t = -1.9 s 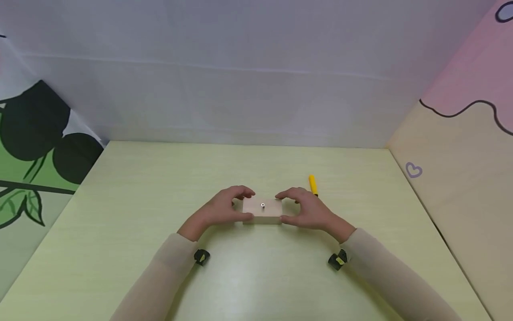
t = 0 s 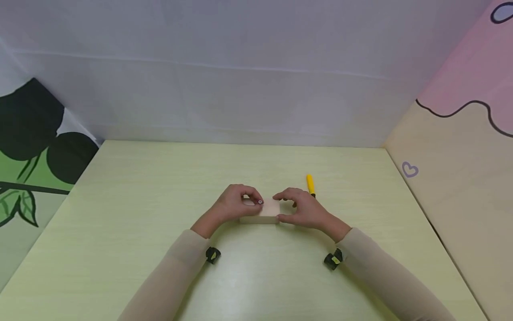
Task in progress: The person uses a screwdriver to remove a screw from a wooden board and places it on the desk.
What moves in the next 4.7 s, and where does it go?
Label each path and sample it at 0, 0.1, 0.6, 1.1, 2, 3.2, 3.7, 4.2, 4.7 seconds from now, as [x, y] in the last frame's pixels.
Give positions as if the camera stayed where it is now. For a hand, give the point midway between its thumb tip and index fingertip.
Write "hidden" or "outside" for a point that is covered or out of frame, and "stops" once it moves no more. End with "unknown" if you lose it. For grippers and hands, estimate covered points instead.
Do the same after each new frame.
small metal screw: [261, 202] [260, 202] [261, 203] [261, 203] [259, 198] [219, 201] [216, 207] stops
left hand: [254, 205] [254, 205] [255, 204] [255, 204] [251, 196] [214, 202] [210, 209] stops

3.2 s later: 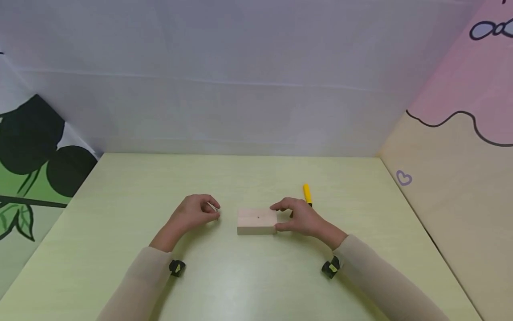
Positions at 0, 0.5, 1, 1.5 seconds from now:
left hand: [212, 212] [209, 219] stops

